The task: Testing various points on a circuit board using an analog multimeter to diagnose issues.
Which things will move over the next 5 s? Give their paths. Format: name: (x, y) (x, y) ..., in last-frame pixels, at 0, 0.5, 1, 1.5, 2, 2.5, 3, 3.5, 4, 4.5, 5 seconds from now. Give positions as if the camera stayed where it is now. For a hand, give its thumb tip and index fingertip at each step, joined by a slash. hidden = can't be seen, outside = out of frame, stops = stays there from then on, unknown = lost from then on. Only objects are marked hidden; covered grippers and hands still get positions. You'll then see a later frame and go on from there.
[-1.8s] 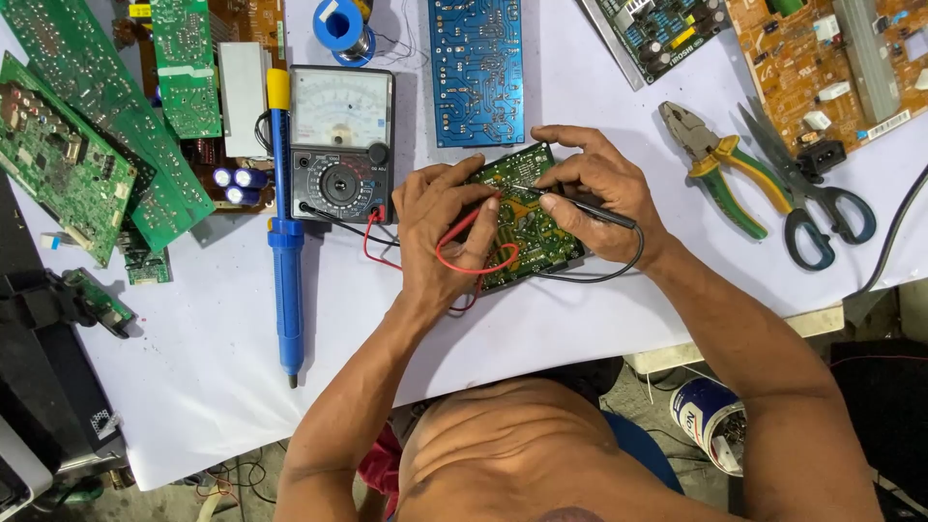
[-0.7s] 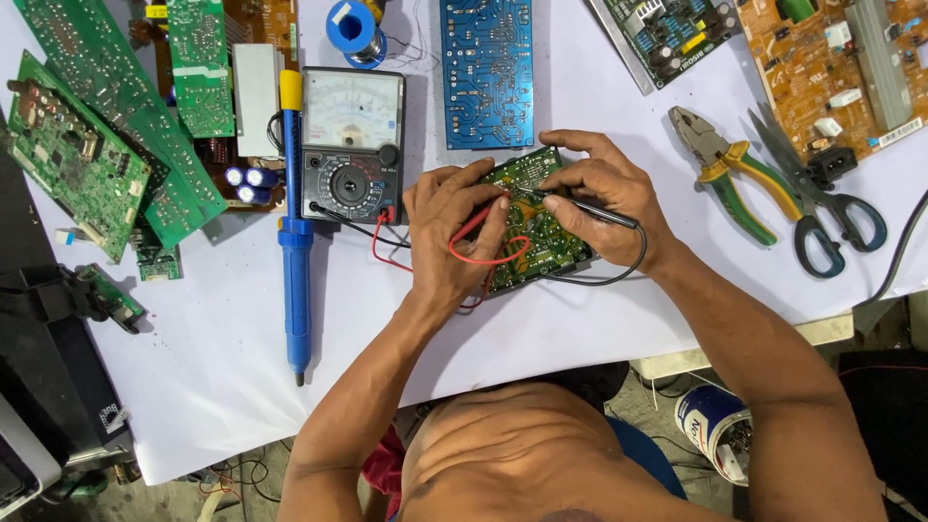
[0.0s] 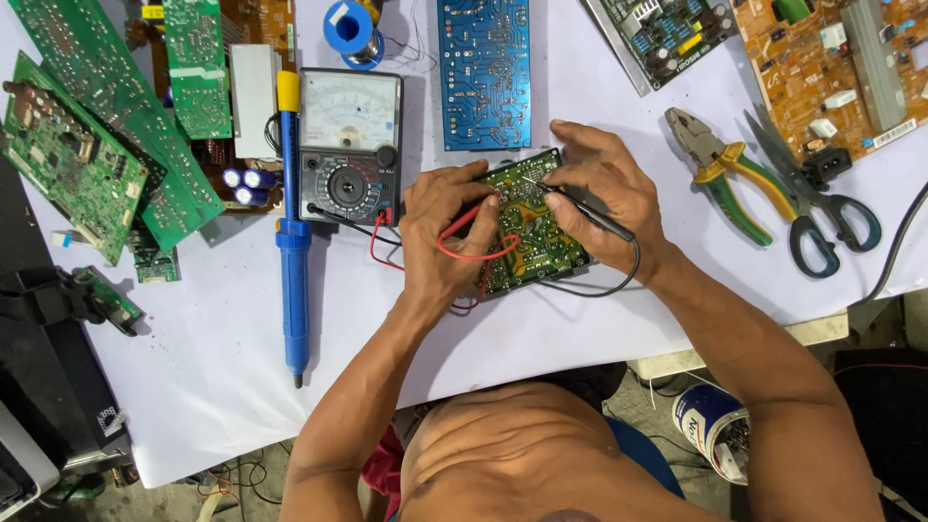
red multimeter probe: (461, 222) (463, 214) (465, 214) (459, 249) (451, 240) (450, 239) (451, 239) (448, 237) (442, 238) stops
black multimeter probe: (597, 216) (580, 218) (573, 219) (574, 225) (566, 225) (549, 211) (553, 212) (552, 211) (548, 217) stops
left hand: (497, 196)/(495, 194) (500, 199)/(497, 195) (501, 199)/(498, 190) (494, 222)/(489, 209) (481, 211)/(476, 196) (481, 209)/(479, 198) (482, 209)/(480, 196) (478, 209)/(478, 198) (470, 206)/(470, 195) stops
right hand: (548, 193)/(543, 180) (533, 206)/(532, 193) (532, 207)/(528, 189) (528, 212)/(529, 195) (526, 210)/(523, 193) (504, 194)/(502, 180) (510, 193)/(505, 187) (511, 194)/(506, 188) (504, 207)/(498, 197) stops

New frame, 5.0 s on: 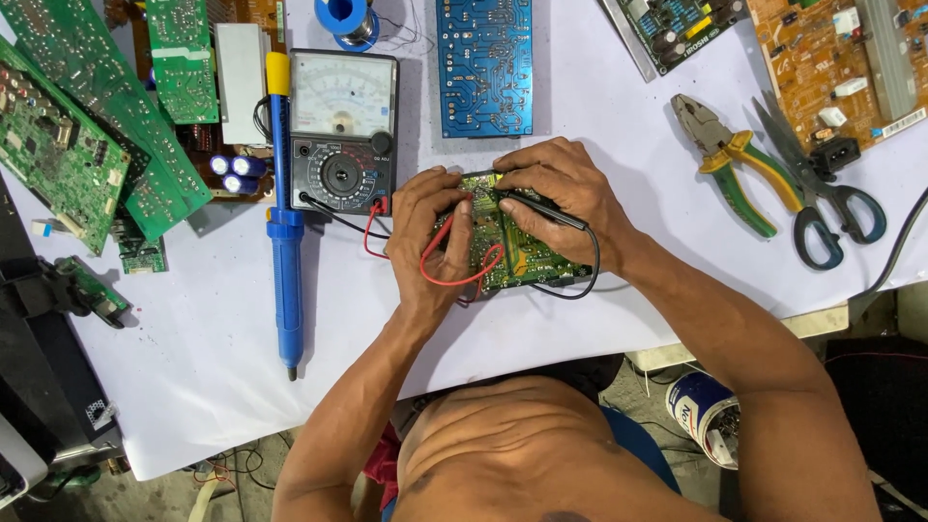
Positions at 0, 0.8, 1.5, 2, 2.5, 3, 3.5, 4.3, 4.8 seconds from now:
green and yellow circuit board: (513, 231) (518, 236) (518, 244) (555, 234) (536, 219) (532, 205) (475, 204) (483, 197) (478, 189)
red multimeter probe: (439, 235) (443, 237) (437, 236) (412, 271) (431, 309) (421, 288) (398, 269) (475, 272) (467, 252)
black multimeter probe: (550, 212) (555, 220) (549, 222) (620, 213) (617, 288) (625, 242) (580, 276) (587, 275) (587, 256)
left hand: (468, 200)/(468, 193) (474, 200)/(474, 193) (473, 202)/(475, 195) (449, 252)/(455, 240) (465, 289)/(470, 276) (456, 273)/(463, 265) (418, 255)/(429, 240) (505, 248)/(500, 230) (492, 232)/(485, 211)
right hand: (503, 199)/(498, 187) (508, 201)/(505, 187) (510, 199)/(510, 186) (582, 190)/(585, 173) (593, 253)/(603, 238) (588, 204)/(604, 181) (540, 250)/(548, 229) (555, 242)/(555, 226) (548, 228)/(559, 209)

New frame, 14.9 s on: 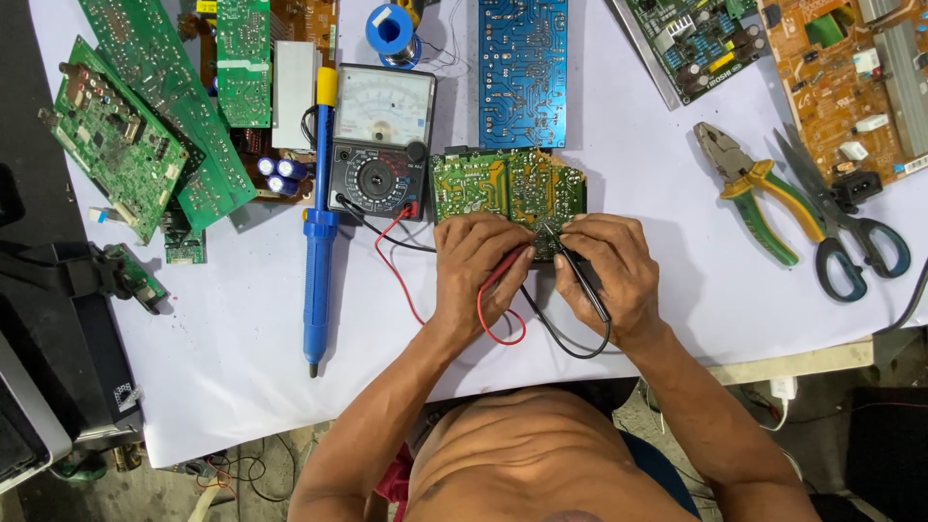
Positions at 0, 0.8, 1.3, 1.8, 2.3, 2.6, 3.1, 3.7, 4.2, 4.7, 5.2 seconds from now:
black multimeter probe: (586, 286) (585, 283) (580, 283) (590, 288) (583, 286) (587, 288) (586, 289) (588, 282) (599, 264) (595, 274) (597, 276)

